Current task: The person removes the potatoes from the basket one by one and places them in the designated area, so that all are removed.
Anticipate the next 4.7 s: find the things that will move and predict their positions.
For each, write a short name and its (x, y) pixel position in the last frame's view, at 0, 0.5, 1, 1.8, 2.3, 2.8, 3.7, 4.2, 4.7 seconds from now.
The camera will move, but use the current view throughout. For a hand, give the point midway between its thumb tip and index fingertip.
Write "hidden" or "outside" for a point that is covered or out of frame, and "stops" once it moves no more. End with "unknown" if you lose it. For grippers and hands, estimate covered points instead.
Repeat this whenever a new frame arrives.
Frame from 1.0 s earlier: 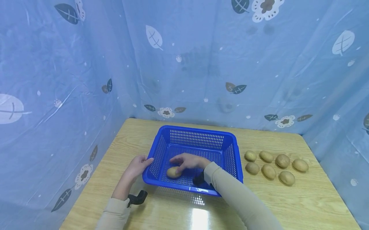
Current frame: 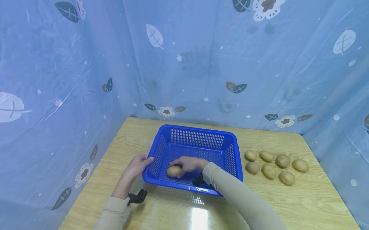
yellow-brown oval potato: (174, 171) (175, 169) (175, 162) (183, 145) (190, 139) (202, 135) (237, 133) (259, 144) (284, 160)
right hand: (173, 173) (174, 171) (174, 164) (182, 146) (188, 140) (201, 135) (237, 132) (260, 143) (287, 158)

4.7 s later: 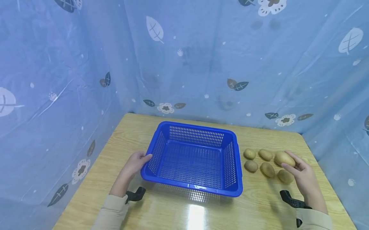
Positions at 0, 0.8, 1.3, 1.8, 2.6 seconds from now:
yellow-brown oval potato: (284, 160) (305, 177) (304, 179) (302, 178) hidden
right hand: (287, 157) (308, 176) stops

